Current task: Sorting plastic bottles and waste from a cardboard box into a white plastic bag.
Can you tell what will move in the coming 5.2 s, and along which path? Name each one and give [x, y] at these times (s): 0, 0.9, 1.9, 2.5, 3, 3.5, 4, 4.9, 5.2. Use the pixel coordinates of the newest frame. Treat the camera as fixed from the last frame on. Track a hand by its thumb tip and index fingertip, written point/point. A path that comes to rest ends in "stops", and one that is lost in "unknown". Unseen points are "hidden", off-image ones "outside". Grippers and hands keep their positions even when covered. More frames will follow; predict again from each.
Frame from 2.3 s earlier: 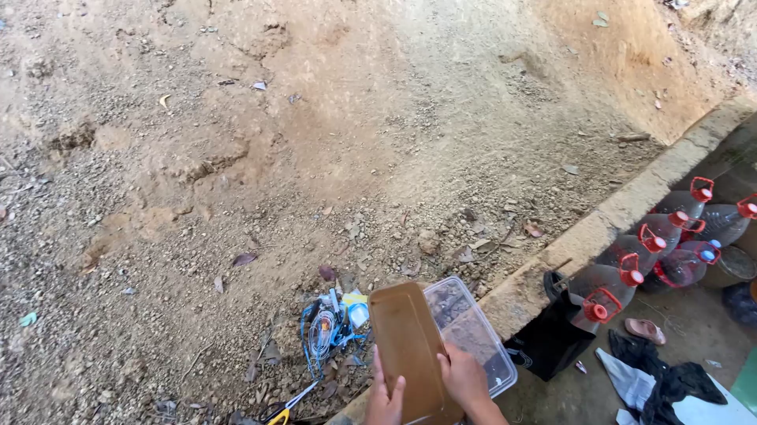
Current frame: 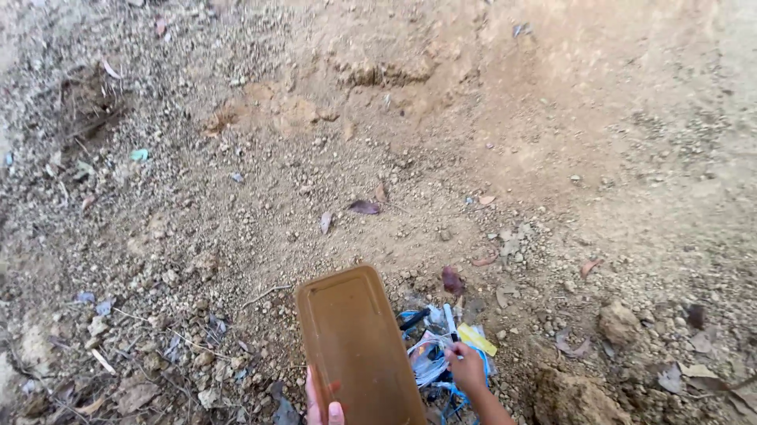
brown plastic container: [358, 352] [413, 400] [362, 381] [374, 390] [354, 382] [357, 387] [359, 388] [270, 358] [263, 357]
white wire coil with blue strip: [428, 358] [438, 421] [330, 406] stops
small clear plastic piece: hidden hidden [427, 366] [362, 366] hidden hidden hidden [267, 340] [267, 340]
small clear zip bags: hidden outside outside outside outside [369, 405] [337, 321] [235, 285] [235, 285]
left hand: [337, 402]/[309, 368] [372, 422]/[357, 376] [324, 415]/[306, 376] [340, 422]/[320, 382] [320, 423]/[301, 383] outside/[301, 387] outside/[302, 388] [242, 414]/[222, 382] [232, 421]/[209, 387]
right hand: [447, 348]/[447, 348] [487, 357]/[482, 359] [424, 389]/[421, 360] [385, 350]/[385, 340] [394, 380]/[385, 345] [390, 377]/[390, 378] [366, 326]/[362, 317] [369, 399]/[367, 384] [348, 401]/[348, 372]

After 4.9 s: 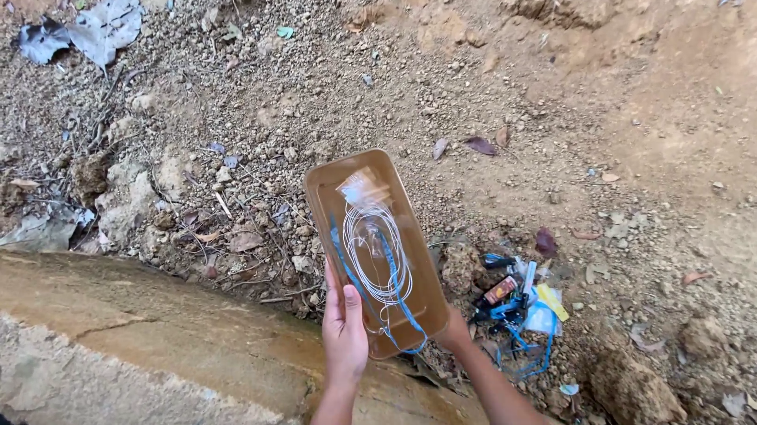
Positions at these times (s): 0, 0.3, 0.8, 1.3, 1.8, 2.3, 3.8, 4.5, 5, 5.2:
brown plastic container: [376, 254] [374, 251] [369, 254] [400, 288] [461, 314] [514, 347] outside outside outside outside
yellow and black scissors: hidden hidden hidden [491, 268] [457, 335] [435, 284] stops
left hand: [349, 288]/[332, 259] [346, 290]/[326, 259] [344, 293]/[322, 265] [371, 309]/[354, 281] [426, 327]/[414, 289] [467, 347]/[463, 304] outside [540, 414]/[542, 363] [505, 405]/[502, 368] outside/[531, 388]
right hand: [420, 321]/[422, 308] [402, 316]/[407, 293] [426, 298]/[406, 290] [510, 285]/[504, 281] [501, 347]/[499, 332] [561, 401]/[566, 389] outside outside outside outside

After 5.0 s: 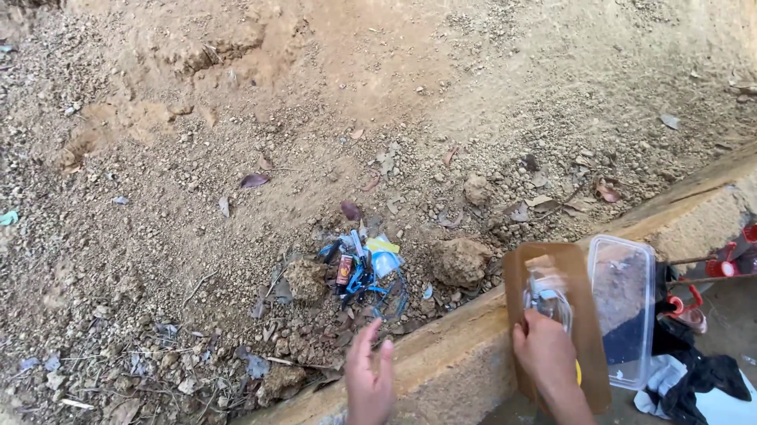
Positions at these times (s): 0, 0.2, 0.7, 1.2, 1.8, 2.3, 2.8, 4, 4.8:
brown plastic container: [554, 325] [491, 299] [292, 281] [280, 296] [291, 292] [292, 287] [302, 273] [303, 282] [288, 287]
black bottle with orange label: [344, 272] [344, 272] [344, 272] [344, 272] [352, 268] [350, 226] [289, 246] [262, 279] [262, 279]
white marker with black cap: [357, 246] [357, 246] [357, 246] [357, 246] [357, 246] [357, 246] [357, 246] [357, 246] [363, 230]
left hand: [389, 343]/[377, 319] [445, 377]/[401, 316] [297, 343]/[263, 315] [288, 355]/[255, 338] [302, 359]/[263, 343] [301, 344]/[267, 326] [300, 320]/[278, 308] [292, 336]/[273, 319] [280, 346]/[263, 333]
right hand: [513, 324]/[525, 326] [454, 310]/[462, 310] [355, 255]/[352, 255] [374, 284]/[378, 274] [359, 274]/[371, 258] [380, 223]/[377, 216] [326, 258]/[327, 252] [387, 268]/[393, 266] [369, 256]/[373, 261]

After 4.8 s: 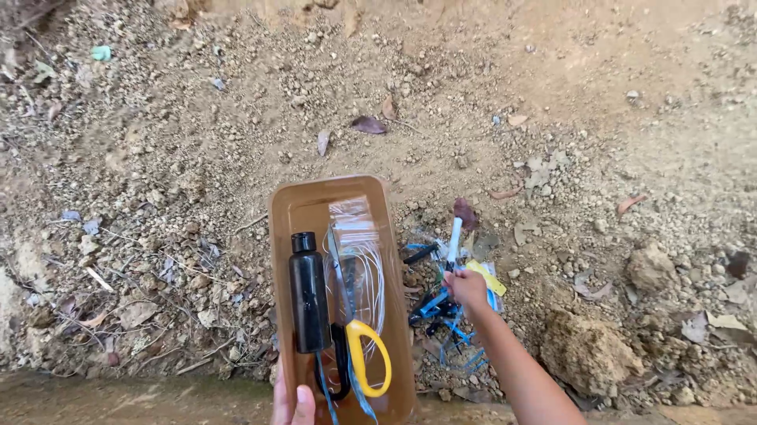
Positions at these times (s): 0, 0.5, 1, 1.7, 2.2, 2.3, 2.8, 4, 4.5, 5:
brown plastic container: [341, 301] [351, 303] [354, 319] [361, 301] [348, 308] [350, 311] [333, 303] [341, 309] [360, 317] [357, 299]
white marker with black cap: [454, 246] [385, 247] [326, 292] stops
black-handled knife: hidden hidden hidden [448, 300] [422, 307] [399, 326] [347, 329] stops
blue ribbon with clear plastic: [447, 319] [447, 319] [447, 319] [447, 319] [447, 319] [447, 319] [446, 303] [497, 214] hidden [360, 393]
left hand: [304, 387]/[291, 346] [320, 383]/[303, 341] [315, 403]/[304, 351] [315, 389]/[307, 337] [312, 387]/[296, 342] [312, 387]/[296, 342] [296, 389]/[281, 346] [303, 385]/[292, 341] [327, 378]/[319, 339] [333, 376]/[321, 335]
right hand: [446, 274]/[447, 281] [404, 325]/[404, 323] [470, 292]/[473, 296] [441, 305]/[451, 312] [417, 280]/[416, 272] [393, 306]/[394, 295] [442, 306]/[457, 273] [500, 226]/[504, 220] unknown

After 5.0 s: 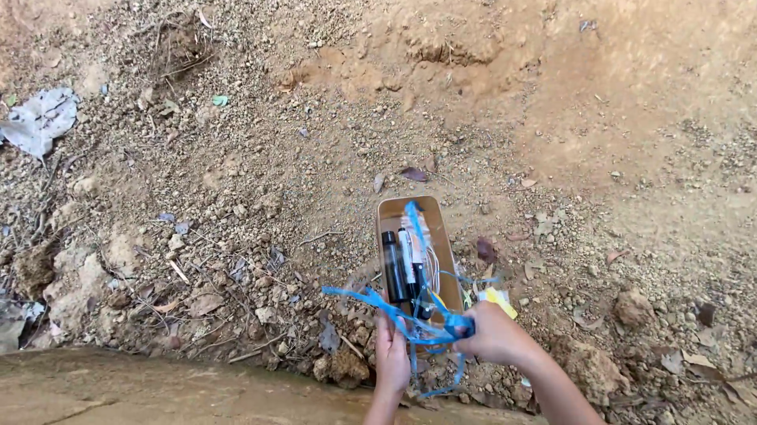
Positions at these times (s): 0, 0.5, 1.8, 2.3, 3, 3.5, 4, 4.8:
brown plastic container: [420, 272] [431, 280] [388, 292] [396, 287] [408, 279] [428, 268] [406, 260] [387, 274]
blue ribbon with clear plastic: [426, 325] [419, 242] [415, 224] stops
clear bag pack with yellow tag: [497, 302] [497, 302] [482, 311] [478, 305] [504, 245] [434, 248] [402, 241] [402, 241]
left hand: [400, 321]/[388, 298] [405, 321]/[391, 293] [360, 347]/[346, 322] unknown
right hand: [455, 341]/[458, 335] [438, 256]/[432, 239] [485, 320]/[495, 316] [481, 310]/[493, 311] [512, 257]/[515, 254] [471, 253]/[473, 244] [486, 293]/[486, 292] [459, 313]/[464, 310]

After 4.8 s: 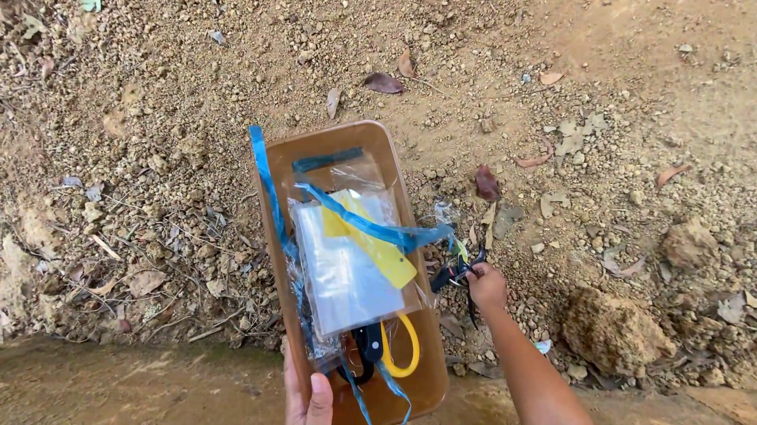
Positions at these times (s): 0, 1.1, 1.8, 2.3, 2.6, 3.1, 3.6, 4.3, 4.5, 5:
brown plastic container: [351, 274] [383, 298] [335, 281] [331, 276] [338, 276] [338, 273] [337, 276] [390, 305] [398, 316] [337, 295]
black pruning shears: [459, 272] [459, 272] [452, 279] [452, 302] [462, 317] stops
small dark blade: hidden hidden hidden hidden hidden hidden [449, 263] [475, 198] [421, 221] hidden
left hand: [319, 372]/[291, 331] [338, 390]/[325, 336] [307, 381]/[284, 339] [305, 373]/[280, 334] [312, 370]/[282, 333] [307, 369]/[280, 334] [311, 372]/[282, 333] [348, 386]/[331, 331] [352, 399]/[337, 342] [310, 389]/[294, 339]
right hand: [467, 273]/[474, 268] [420, 238]/[424, 217] [454, 279]/[449, 266] [455, 286]/[459, 287] [443, 277]/[449, 275] [435, 271]/[445, 268] [444, 264]/[450, 261] [485, 190]/[484, 183] [427, 216]/[429, 206] [475, 256]/[473, 255]

